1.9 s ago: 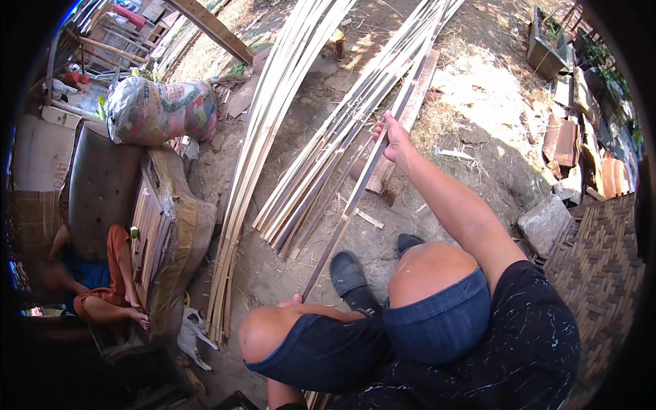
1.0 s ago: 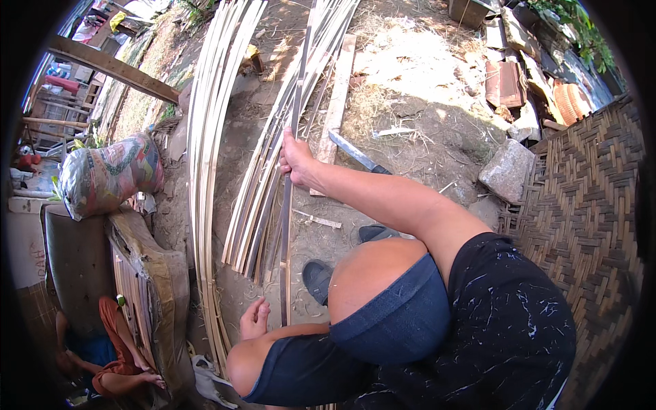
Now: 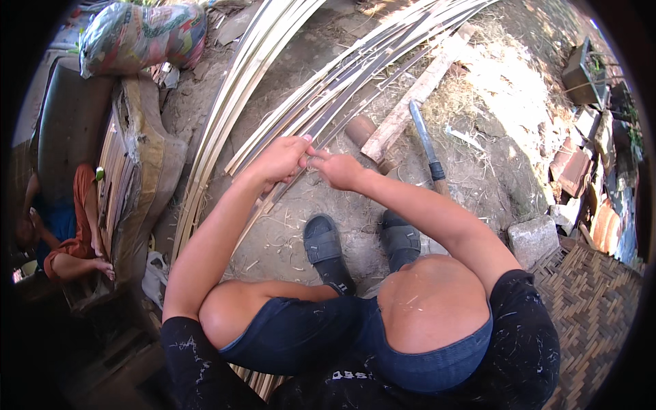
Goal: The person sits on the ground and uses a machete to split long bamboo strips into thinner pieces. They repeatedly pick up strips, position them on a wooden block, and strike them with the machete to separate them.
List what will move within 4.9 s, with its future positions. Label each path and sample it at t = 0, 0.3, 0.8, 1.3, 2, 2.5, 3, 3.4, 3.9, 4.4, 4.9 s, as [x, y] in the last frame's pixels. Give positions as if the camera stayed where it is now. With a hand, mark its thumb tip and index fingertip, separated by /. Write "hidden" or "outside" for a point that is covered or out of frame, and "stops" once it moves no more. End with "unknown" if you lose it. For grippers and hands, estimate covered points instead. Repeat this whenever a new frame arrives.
dark-skinned bamboo strip: [330, 115] [342, 104] [345, 99] [348, 99] [347, 100] [347, 99] [347, 101] [352, 95] [352, 91] [342, 108] [363, 123]
thin bamboo fiber tie: hidden hidden hidden hidden hidden hidden hidden [526, 200] [498, 216] [470, 207] [364, 156]
left hand: [309, 139]/[311, 156] [311, 146]/[313, 162] [305, 146]/[308, 160] [307, 147]/[310, 161] [310, 146]/[313, 160] [306, 148]/[309, 161] [310, 147]/[313, 161] [308, 139]/[310, 154] [308, 131]/[309, 145] [313, 132]/[314, 146] [359, 164]/[346, 170]
right hand: [323, 172]/[320, 166] [346, 186]/[353, 185] [469, 161]/[475, 154] [482, 136]/[487, 134] [473, 139]/[469, 139] [470, 102]/[469, 95] [488, 174]/[488, 178] [526, 204]/[520, 203] [497, 214]/[488, 228] [474, 208]/[469, 210] [376, 145]/[380, 151]

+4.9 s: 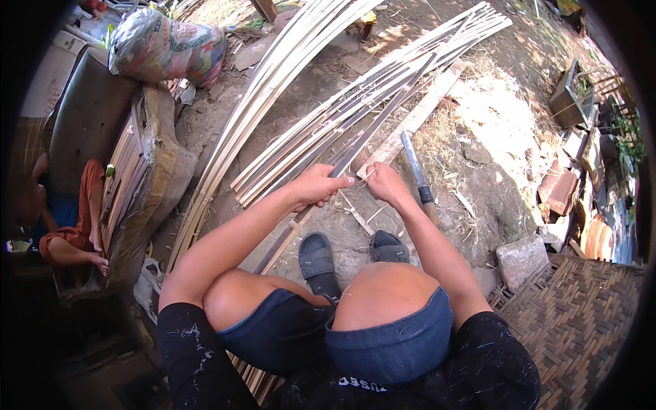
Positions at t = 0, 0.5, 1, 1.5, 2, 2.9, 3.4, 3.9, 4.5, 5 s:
thin bamboo fiber tie: [359, 176] [357, 188] [355, 176] [351, 183] [343, 176] [348, 179] [347, 181] [346, 180] [345, 176] [340, 178]
left hand: [353, 181]/[342, 186] [350, 188]/[346, 190] [343, 181]/[343, 179] [344, 185]/[350, 183] [342, 177]/[349, 178] [347, 174]/[346, 181] [345, 175]/[346, 182] [346, 173]/[348, 182] [345, 174]/[348, 183] [344, 169]/[348, 174]
right hand: [370, 168]/[373, 174] [359, 194]/[364, 202] [365, 163]/[361, 165] [354, 180]/[360, 178] [346, 173]/[339, 173] [352, 188]/[353, 186] [350, 182]/[349, 191] [348, 179]/[347, 188] [349, 174]/[351, 176] [341, 185]/[345, 188]

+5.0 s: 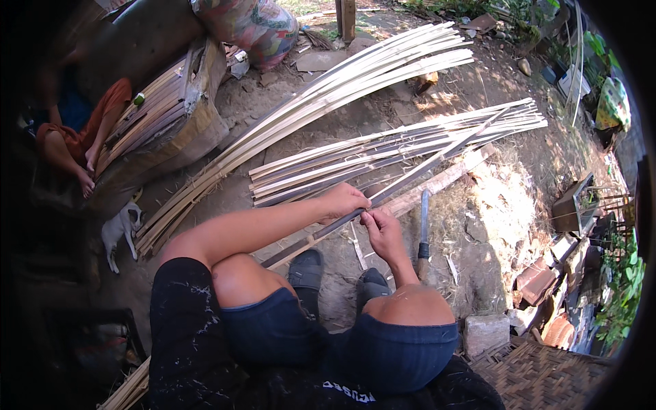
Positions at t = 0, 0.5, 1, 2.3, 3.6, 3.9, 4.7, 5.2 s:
dark-skinned bamboo strip: [395, 187] [390, 199] [397, 189] [398, 190] [383, 191] [393, 189] [410, 176] [431, 144]
thin bamboo fiber tie: [364, 210] [365, 211] [367, 211] [364, 225] [353, 213] [357, 217] hidden hidden
left hand: [370, 203]/[371, 209] [405, 199]/[405, 182] [392, 192]/[387, 195] [393, 200]/[382, 195] [365, 196]/[366, 201] [365, 199]/[363, 205] [310, 231]/[305, 228] [307, 247]/[313, 237]
right hand: [364, 216]/[365, 220] [370, 222]/[373, 228] [383, 213]/[389, 204] [378, 218]/[376, 218] [367, 210]/[368, 202] [376, 203]/[373, 199] [386, 189]/[382, 188] [441, 131]/[454, 128]

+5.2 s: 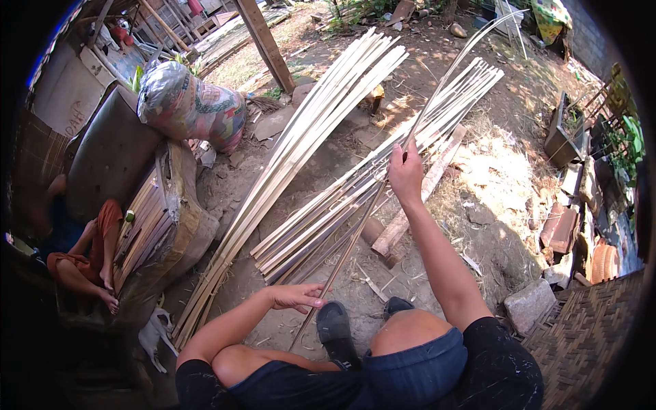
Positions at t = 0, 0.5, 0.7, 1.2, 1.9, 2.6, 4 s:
dark-skinned bamboo strip: [395, 164] [337, 141] [306, 138] [273, 177] [261, 182] [247, 222] [258, 172]
left hand: [322, 303]/[327, 291] [320, 293]/[319, 297] [304, 281]/[303, 284] [268, 270]/[268, 271] [253, 280]/[249, 280] [247, 290]/[229, 276] [232, 232]/[224, 231]
right hand: [398, 148]/[410, 137] [329, 138]/[343, 121] [296, 142]/[311, 120] [360, 246]/[357, 240] [380, 265]/[377, 264] [433, 261]/[441, 236] [439, 281]/[450, 262]

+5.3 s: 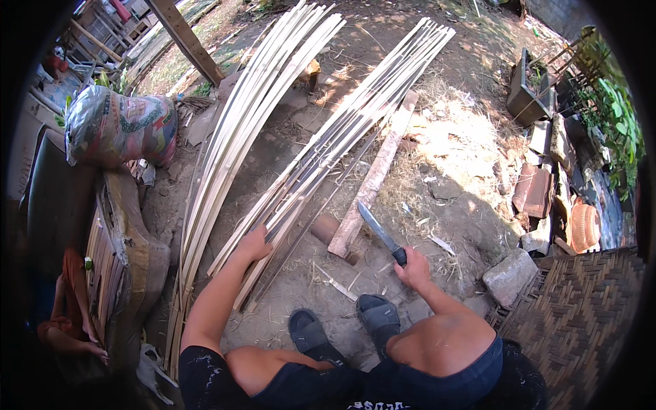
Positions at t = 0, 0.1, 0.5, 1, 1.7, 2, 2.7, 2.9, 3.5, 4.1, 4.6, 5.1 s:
machete: [384, 237] [385, 236] [397, 218] [407, 174] [386, 186] [400, 217] [338, 299] [351, 296] [345, 254] [326, 283] [316, 305] [329, 296]
pale bamboo strip: hidden hidden hidden hidden hidden [316, 169] [352, 162] [372, 174] [396, 179] [393, 174] stops
long pale bamboo strip: [318, 164] [317, 146] [324, 173] [344, 180] [341, 178] [324, 206] stops
left hand: [269, 244]/[261, 231] [264, 234]/[256, 222] [272, 235]/[269, 248] [283, 244]/[279, 257] [282, 255]/[274, 256] [271, 236]/[261, 228] [343, 193]/[343, 204] [363, 191]/[360, 198] [390, 186]/[387, 190] [390, 184]/[386, 185] [389, 181]/[384, 185] [390, 189]/[390, 181]
right hand: [397, 264]/[405, 249] [399, 263]/[407, 248] [401, 250]/[409, 230] [407, 204]/[412, 187] [398, 212]/[404, 199] [400, 238]/[406, 226] [371, 309]/[360, 293] [377, 312]/[368, 298] [379, 281]/[375, 279] [366, 301]/[364, 301] [360, 312]/[356, 304] [375, 311]/[375, 311]

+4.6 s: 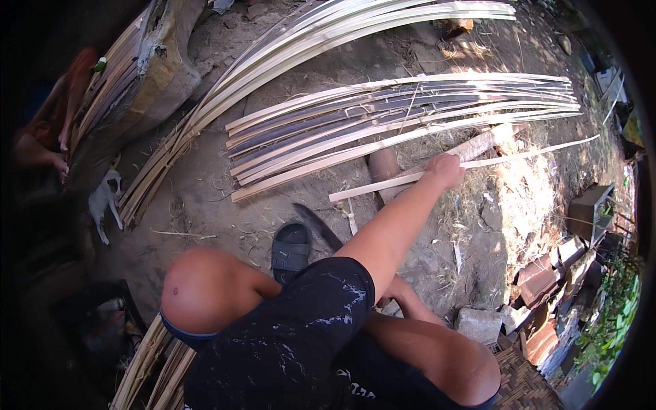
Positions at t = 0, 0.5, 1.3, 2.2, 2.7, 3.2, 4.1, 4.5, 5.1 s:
machete: [326, 234] [345, 233] [439, 202] [359, 218] [383, 210] [447, 201] [402, 201] [387, 206] [422, 199]
pale bamboo strip: [466, 165] [468, 163] [456, 169] [450, 159] [436, 177] [420, 178] [416, 176] [427, 175] [411, 169]
left hand: [462, 169]/[453, 168] [457, 176]/[461, 169] [347, 201]/[340, 208] [323, 211]/[311, 222] [318, 214]/[307, 213] [278, 224]/[268, 238] [262, 219]/[258, 229] [299, 214]/[293, 214] [266, 227]/[253, 229]
right hand: [360, 267]/[359, 255] [374, 276]/[372, 275] [424, 237]/[439, 224] [414, 229]/[422, 221] [402, 242]/[413, 230] [430, 227]/[439, 220] [409, 229]/[416, 217] [408, 234]/[415, 223] [408, 236]/[416, 226]

